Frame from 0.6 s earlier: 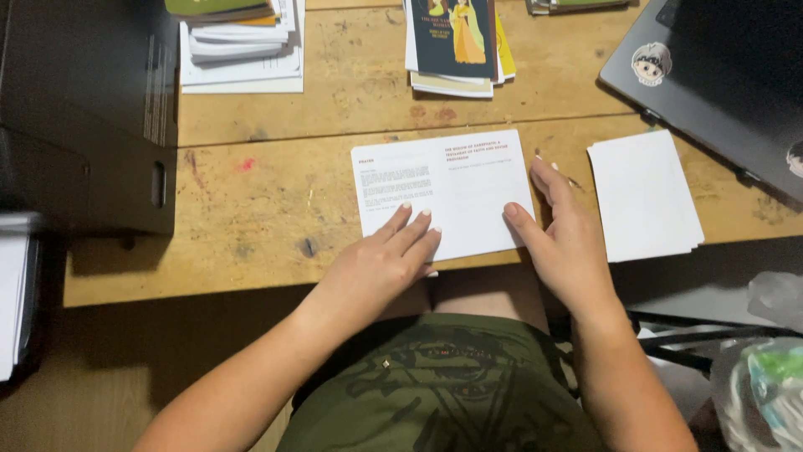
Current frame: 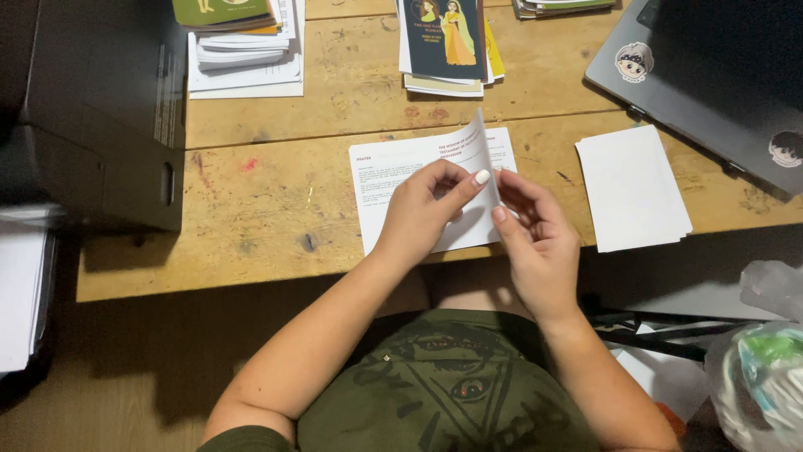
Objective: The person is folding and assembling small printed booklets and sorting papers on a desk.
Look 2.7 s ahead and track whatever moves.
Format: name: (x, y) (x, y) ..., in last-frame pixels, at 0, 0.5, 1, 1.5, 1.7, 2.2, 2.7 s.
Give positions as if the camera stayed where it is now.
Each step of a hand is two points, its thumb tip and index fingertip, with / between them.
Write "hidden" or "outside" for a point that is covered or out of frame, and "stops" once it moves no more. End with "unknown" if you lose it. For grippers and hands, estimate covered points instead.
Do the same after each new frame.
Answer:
left hand: (483, 178)/(472, 186) (488, 183)/(474, 186) (476, 185)/(472, 187) (483, 187)/(469, 193) (484, 186)/(466, 195) (482, 186)/(465, 195) (468, 188)/(461, 197)
right hand: (497, 211)/(509, 173) (483, 219)/(497, 181) (499, 211)/(514, 180) (481, 200)/(482, 181) (482, 201)/(479, 185) (483, 196)/(479, 181) (521, 188)/(535, 154)

